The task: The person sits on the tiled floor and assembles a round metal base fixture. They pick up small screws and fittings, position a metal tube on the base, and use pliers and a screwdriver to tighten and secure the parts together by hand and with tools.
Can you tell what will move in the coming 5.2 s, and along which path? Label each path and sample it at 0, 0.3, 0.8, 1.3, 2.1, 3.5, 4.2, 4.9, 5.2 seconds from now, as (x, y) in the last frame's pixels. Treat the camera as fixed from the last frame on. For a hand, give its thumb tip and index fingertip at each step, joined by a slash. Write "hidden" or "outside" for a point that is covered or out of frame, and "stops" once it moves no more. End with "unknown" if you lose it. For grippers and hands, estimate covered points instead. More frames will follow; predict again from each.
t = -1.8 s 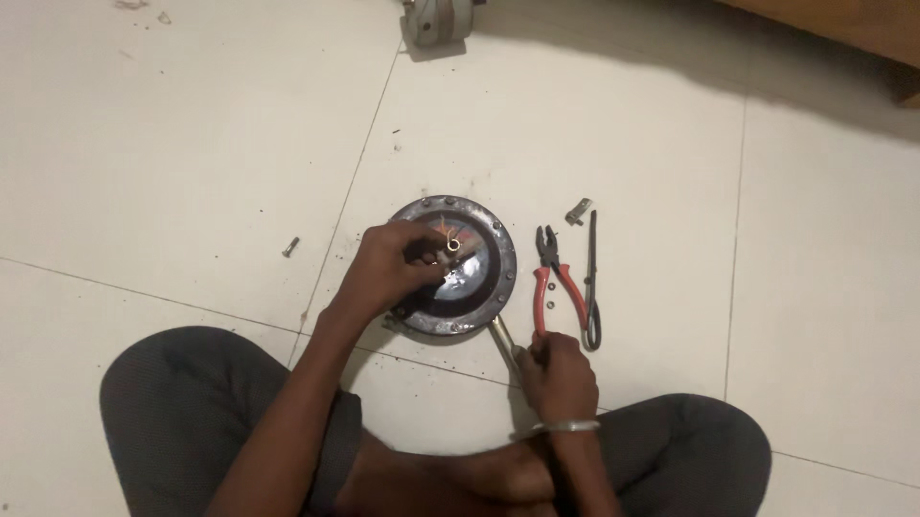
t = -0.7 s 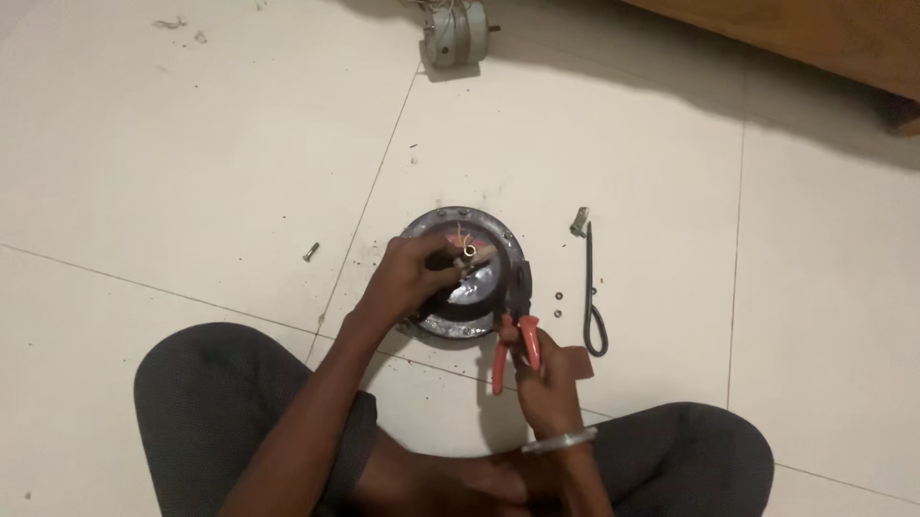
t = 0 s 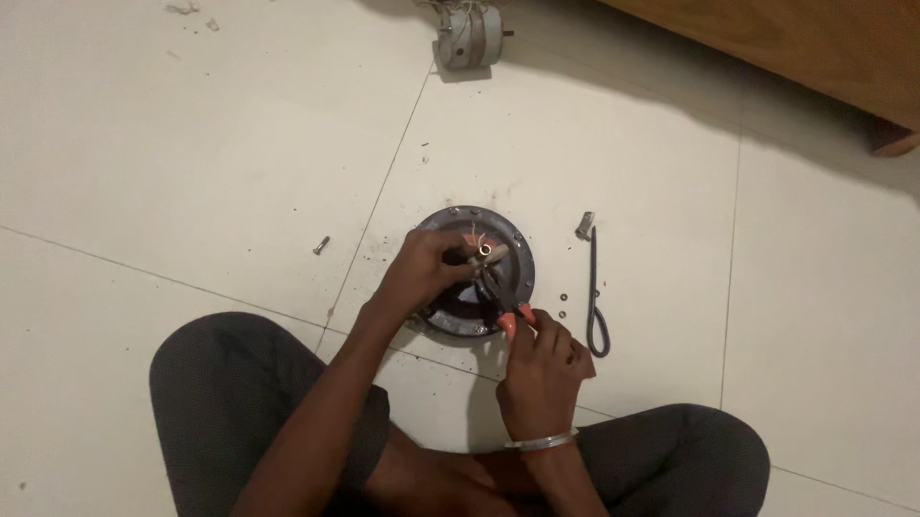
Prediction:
red-handled pliers: (512, 310) (513, 306) (515, 305) (515, 306) (506, 316) (552, 299) stops
black loop-handled screwdriver: (594, 293) (594, 293) (594, 293) (594, 293) (594, 293) (513, 393) (514, 346) stops
right hand: (526, 359)/(520, 319) (524, 340)/(528, 321) (525, 342)/(521, 314) (523, 338)/(525, 315) (520, 375)/(498, 324) (514, 407)/(512, 383) (514, 375)/(511, 351) (512, 373)/(512, 349) (512, 370)/(516, 337)

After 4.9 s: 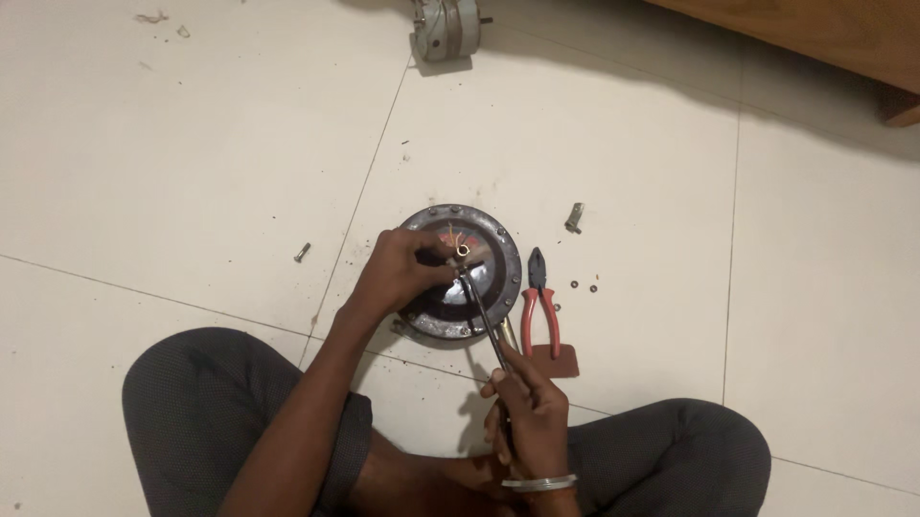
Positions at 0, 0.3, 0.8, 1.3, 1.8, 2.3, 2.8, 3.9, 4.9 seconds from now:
black loop-handled screwdriver: (497, 350) (498, 348) (498, 344) (503, 347) (517, 359) (502, 352) (497, 350) (501, 345) (505, 342)
right hand: (499, 374)/(500, 348) (499, 371)/(503, 337) (502, 364)/(497, 342) (499, 386)/(502, 345) (503, 386)/(504, 335) (511, 389)/(506, 349) (512, 393)/(505, 348) (498, 374)/(509, 346) (506, 365)/(516, 355)

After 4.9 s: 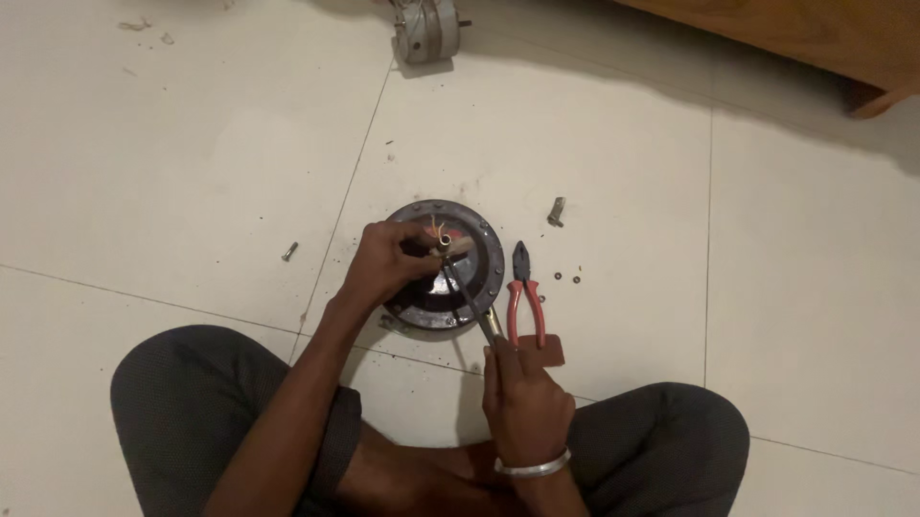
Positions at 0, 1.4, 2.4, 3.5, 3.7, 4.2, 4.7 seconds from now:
right hand: (489, 354)/(499, 345) (481, 361)/(487, 359) (482, 361)/(486, 356) (484, 363)/(488, 357) (483, 362)/(485, 358) (488, 353)/(481, 365) (509, 342)/(488, 352)

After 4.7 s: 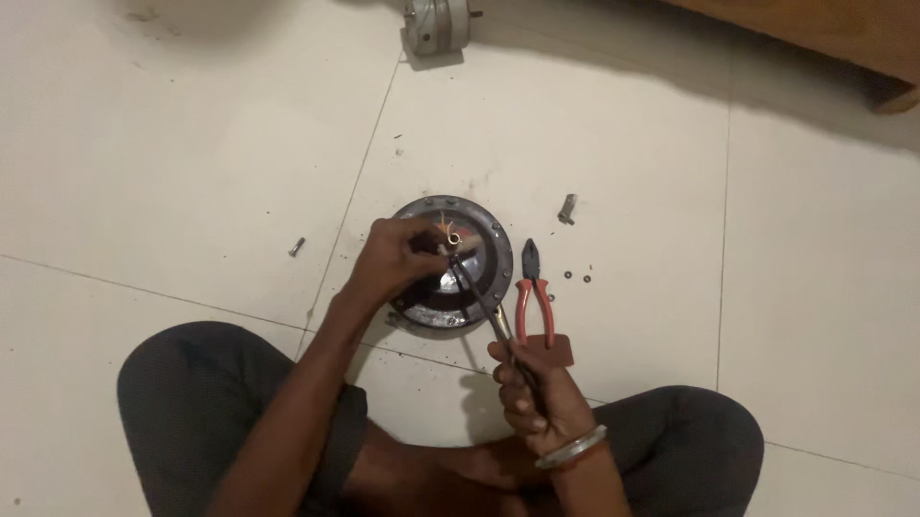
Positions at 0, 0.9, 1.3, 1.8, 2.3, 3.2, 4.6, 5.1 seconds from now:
right hand: (517, 340)/(495, 351) (501, 347)/(477, 340) (499, 359)/(494, 347) (490, 358)/(489, 349) (515, 331)/(488, 324) (495, 338)/(483, 330) (469, 301)/(487, 307) (480, 286)/(487, 297)

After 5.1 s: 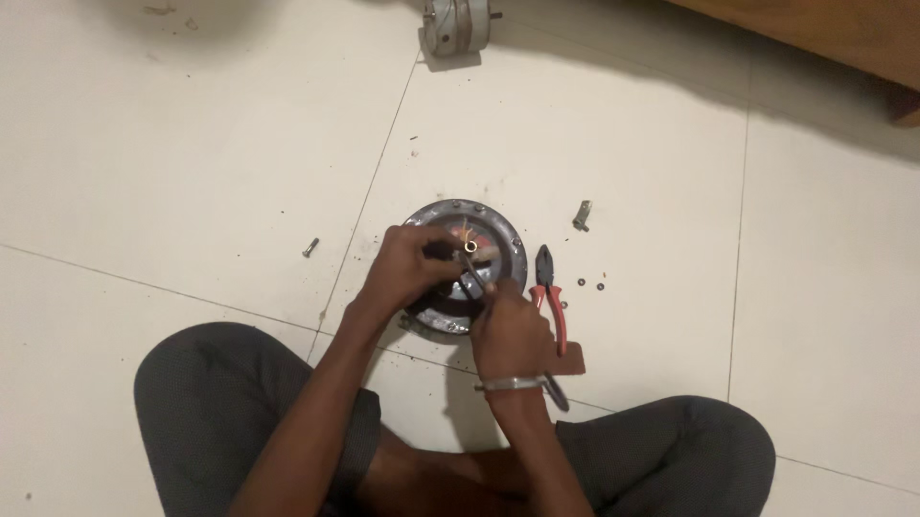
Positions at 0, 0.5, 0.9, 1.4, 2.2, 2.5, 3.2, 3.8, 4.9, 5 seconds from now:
black loop-handled screwdriver: (513, 327) (483, 420) (487, 470) (498, 353) (492, 334) (491, 334) (491, 325) (488, 325) (499, 318) (501, 318)
left hand: (459, 272)/(461, 248) (456, 272)/(460, 247) (460, 270)/(461, 243) (453, 261)/(462, 232) (445, 255)/(462, 234) (446, 256)/(460, 236) (444, 251)/(461, 232) (443, 247)/(455, 229) (442, 246)/(462, 224) (442, 246)/(462, 225)
right hand: (493, 292)/(500, 303) (493, 392)/(472, 384) (471, 447)/(452, 467) (494, 399)/(504, 361) (494, 379)/(498, 342) (495, 379)/(500, 338) (495, 348)/(506, 326) (490, 353)/(499, 340) (489, 375)/(509, 346) (507, 368)/(519, 342)

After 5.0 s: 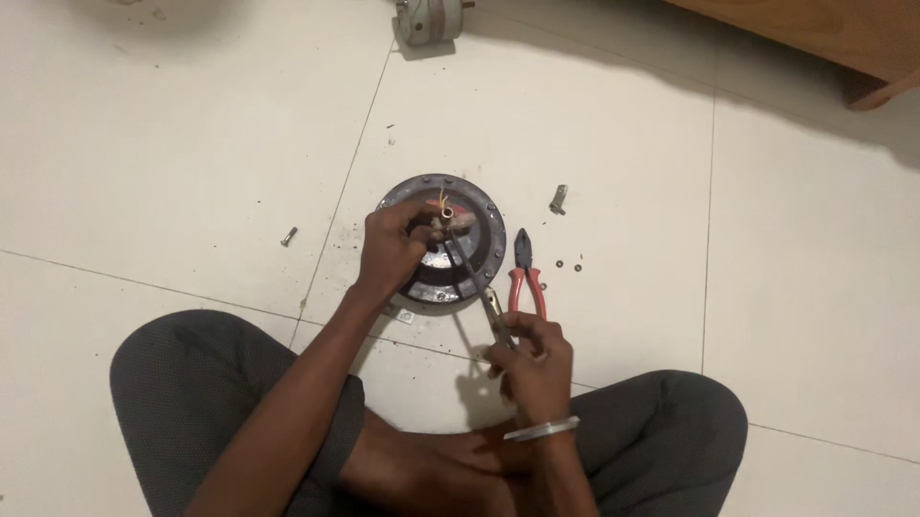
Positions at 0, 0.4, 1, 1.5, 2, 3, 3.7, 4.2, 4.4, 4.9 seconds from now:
right hand: (491, 349)/(503, 323) (491, 326)/(494, 316) (484, 329)/(497, 322) (501, 322)/(481, 333) (491, 335)/(498, 320) (479, 333)/(486, 316) (481, 332)/(488, 315) (504, 323)/(473, 313) (492, 328)/(476, 326) (489, 339)/(489, 324)

